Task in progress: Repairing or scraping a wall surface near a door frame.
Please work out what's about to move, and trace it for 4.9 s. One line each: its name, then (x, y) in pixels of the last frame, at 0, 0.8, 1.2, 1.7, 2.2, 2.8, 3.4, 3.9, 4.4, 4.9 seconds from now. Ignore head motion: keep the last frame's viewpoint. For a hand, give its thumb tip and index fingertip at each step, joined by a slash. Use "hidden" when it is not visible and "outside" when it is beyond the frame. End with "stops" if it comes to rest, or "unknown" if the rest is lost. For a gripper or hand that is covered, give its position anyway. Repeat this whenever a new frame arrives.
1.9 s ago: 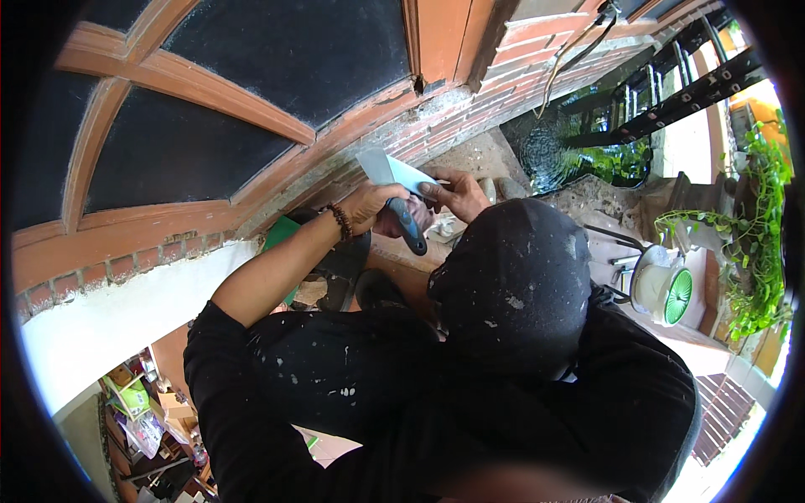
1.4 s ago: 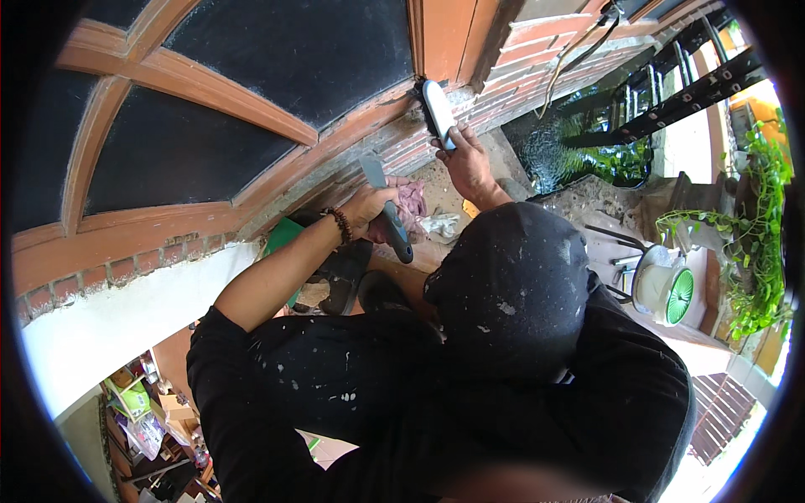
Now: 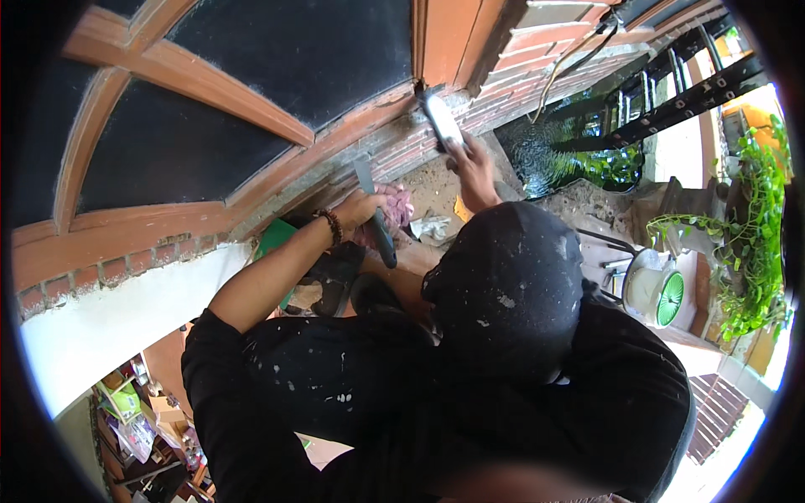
light blue scrub brush: (441, 121) (448, 132) (457, 148) (442, 126) (438, 118) (443, 143) (436, 132) (442, 114) (449, 129) (446, 118)
metal scraper with dark handle: (375, 214) (382, 215) (382, 217) (374, 214) (370, 213) (374, 197) (372, 151) (358, 207) (349, 250) (343, 255)
crumpled pink rag: (391, 211) (396, 215) (396, 215) (391, 214) (385, 210) (384, 150) (386, 155) (388, 160) (386, 228) (380, 227)
left hand: (396, 205)/(407, 200) (395, 210)/(403, 210) (397, 210)/(405, 207) (387, 210)/(388, 213) (379, 211)/(382, 205) (373, 156)/(345, 109) (374, 164)/(357, 109) (380, 179)/(370, 129) (370, 228)/(369, 215) (373, 230)/(356, 226)
right hand: (454, 147)/(451, 139) (454, 147)/(454, 141) (458, 160)/(459, 154) (449, 143)/(450, 134) (445, 140)/(447, 134) (447, 157)/(448, 151) (444, 149)/(442, 140) (448, 133)/(444, 126) (453, 143)/(455, 136) (454, 140)/(455, 131)

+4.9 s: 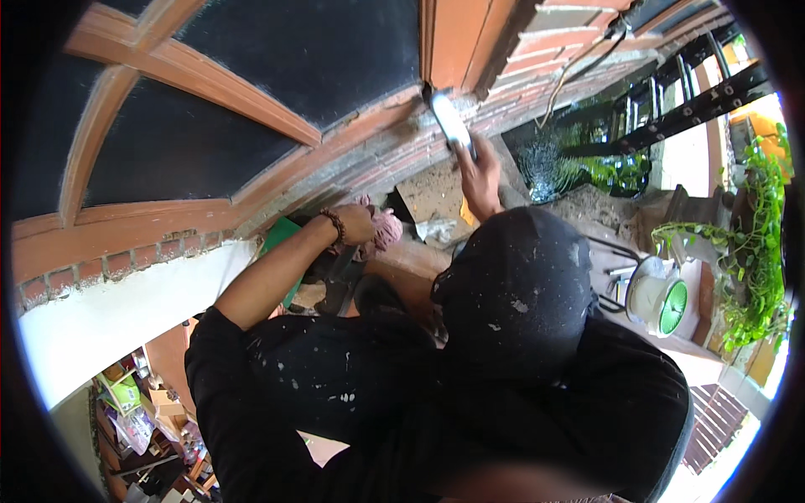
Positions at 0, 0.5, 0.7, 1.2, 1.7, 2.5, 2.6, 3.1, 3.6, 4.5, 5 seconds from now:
light blue scrub brush: (449, 121) (435, 123) (432, 114) (441, 126) (360, 174) (499, 131) (453, 132) (417, 141) (447, 127) (336, 166) (314, 183)
metal scraper with dark handle: (345, 257) (350, 231) (336, 210) (328, 229) hidden hidden hidden hidden (339, 213) (303, 298) (300, 298)
crumpled pink rag: (382, 229) (386, 204) (373, 179) (362, 202) (366, 229) (378, 235) (370, 239) (374, 234) (364, 228) (331, 283) (332, 273)
left hand: (375, 232)/(359, 228) (367, 204)/(355, 200) (352, 183)/(342, 177) (347, 203)/(333, 201) (365, 238)/(336, 236) (377, 242)/(355, 241) (366, 253)/(346, 247) (375, 244)/(359, 229) (352, 222)/(324, 225) (307, 296)/(287, 312) (304, 295)/(293, 315)
right hand: (456, 143)/(457, 133) (438, 142)/(440, 138) (431, 134)/(445, 123) (435, 148)/(457, 140) (370, 188)/(379, 167) (490, 147)/(510, 151) (453, 154)/(476, 147) (416, 162)/(439, 149) (434, 158)/(452, 144) (370, 165)/(334, 161) (339, 189)/(309, 187)

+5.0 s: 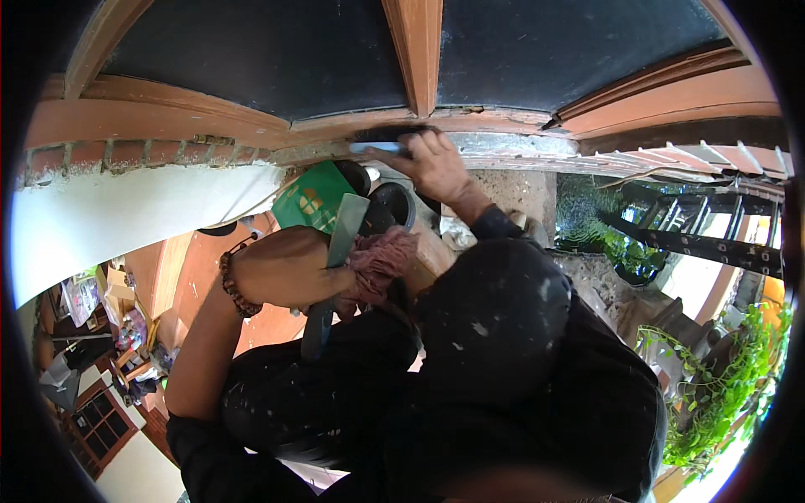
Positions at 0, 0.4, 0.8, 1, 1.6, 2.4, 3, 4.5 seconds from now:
light blue scrub brush: (382, 143) (407, 138) (459, 146) (442, 142) (298, 158) (348, 155) hidden hidden
metal scraper with dark handle: (332, 274) (283, 284) (266, 321) (265, 332) (271, 322) (267, 312) (334, 246) (406, 172)
crumpled pink rag: (379, 262) (328, 273) (302, 300) (303, 319) (305, 306) (316, 288) (353, 238) (344, 315)
left hand: (338, 275)/(315, 288) (294, 280)/(286, 286) (270, 328)/(268, 330) (277, 325)/(276, 327) (281, 319)/(280, 302) (284, 308)/(290, 302) (329, 224)/(347, 226) (358, 337)/(362, 312)
right hand: (404, 161)/(376, 147) (431, 148)/(401, 133) (465, 164)/(446, 143) (455, 161)/(438, 138) (313, 169)/(303, 151) (353, 177)/(345, 152) (370, 225)/(360, 213) (415, 183)/(401, 164)

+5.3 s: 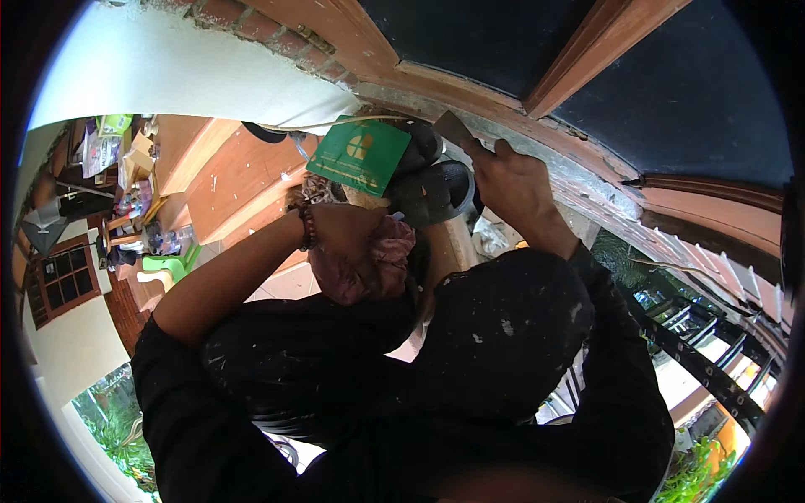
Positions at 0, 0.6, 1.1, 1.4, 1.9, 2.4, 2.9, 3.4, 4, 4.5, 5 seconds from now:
metal scraper with dark handle: (470, 146) (431, 111) (417, 109) (403, 126) (460, 129) (442, 115) (413, 122) (531, 185) (502, 156) (395, 105) (484, 133)
crumpled pink rag: (371, 259) (372, 267) (383, 265) (373, 265) (361, 263) (356, 264) (362, 263) (360, 264) (356, 265) (371, 247) (401, 241)
left hand: (370, 288)/(385, 257) (365, 296)/(383, 240) (375, 293)/(380, 257) (364, 298)/(380, 251) (355, 296)/(365, 235) (349, 297)/(365, 223) (351, 298)/(369, 238) (349, 295)/(366, 248) (349, 295)/(364, 248) (363, 291)/(375, 245) (393, 262)/(401, 235)
right hand: (484, 162)/(467, 141) (448, 130)/(430, 114) (425, 132)/(417, 109) (406, 153)/(395, 130) (469, 157)/(464, 125) (449, 132)/(441, 106) (425, 148)/(422, 121) (532, 222)/(547, 192) (516, 189)/(520, 163) (402, 131)/(401, 99) (490, 155)/(491, 130)

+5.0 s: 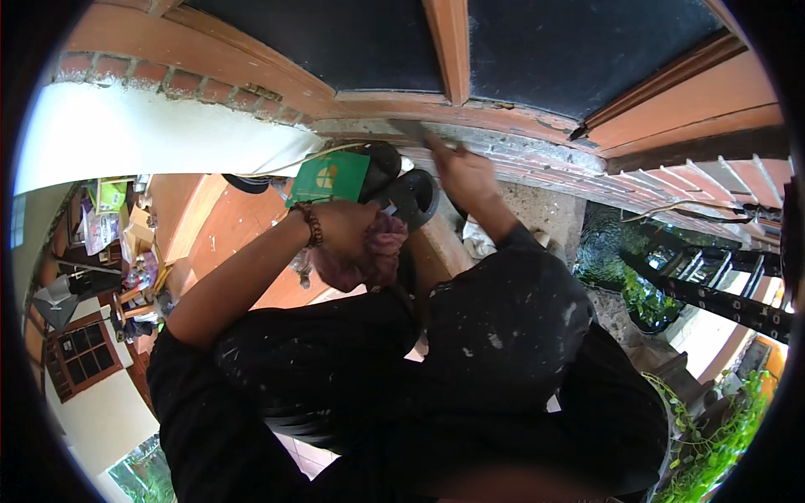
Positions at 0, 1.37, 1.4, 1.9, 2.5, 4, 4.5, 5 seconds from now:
metal scraper with dark handle: (425, 137) (364, 150) (355, 143) (523, 169) (363, 130) (477, 188) (336, 156) (323, 172)
crumpled pink rag: (372, 251) (353, 267) (355, 265) (356, 269) (359, 274) (410, 227) (382, 210) (376, 218)
left hand: (369, 272)/(372, 247) (356, 276)/(351, 265) (352, 275)/(349, 265) (354, 287)/(349, 264) (356, 293)/(354, 272) (417, 216)/(429, 204) (369, 180)/(384, 175) (368, 204)/(371, 178)
right hand: (437, 155)/(431, 133) (388, 171)/(381, 148) (365, 163)/(360, 142) (535, 185)/(535, 168) (368, 145)/(363, 130) (488, 216)/(488, 204) (402, 197)/(396, 182) (399, 205)/(390, 188)

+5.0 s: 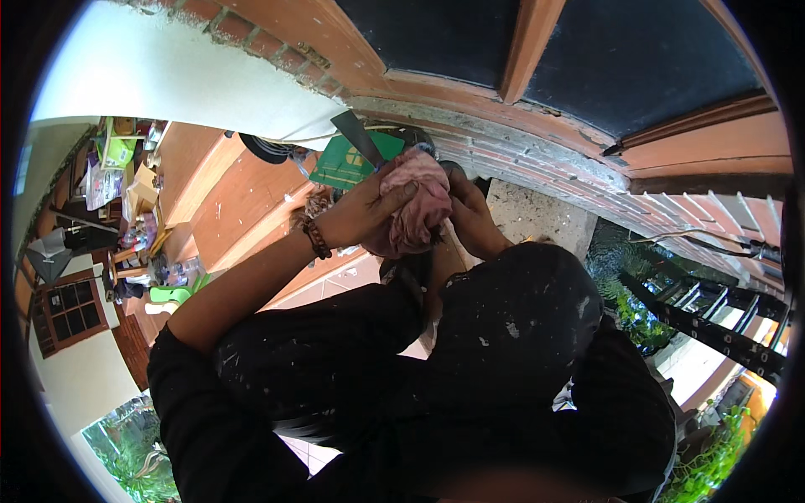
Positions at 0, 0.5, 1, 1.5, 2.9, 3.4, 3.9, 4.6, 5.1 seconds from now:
light blue scrub brush: hidden (426, 209) (353, 105) (431, 125) (521, 145) (395, 111) (542, 155) (620, 209) (622, 195)
metal scraper with dark handle: (366, 146) (332, 160) hidden hidden (370, 201) (366, 200) (379, 188) hidden hidden
crumpled pink rag: (413, 201) (385, 201) (369, 260) (361, 266) (367, 268) (367, 270) (373, 252) (403, 245) (454, 204)
left hand: (410, 185)/(412, 161) (372, 189)/(368, 185) (375, 239)/(355, 246) (370, 250)/(351, 250) (374, 255)/(359, 251) (372, 261)/(358, 257) (378, 238)/(363, 234) (412, 236)/(399, 234) (478, 202)/(458, 185)
right hand: (437, 192)/(429, 174) (418, 183)/(406, 177) (377, 119)/(355, 105) (442, 148)/(420, 119) (535, 172)/(521, 148) (402, 135)/(404, 117) (557, 189)/(542, 159) (602, 233)/(616, 208) (599, 211)/(631, 199)

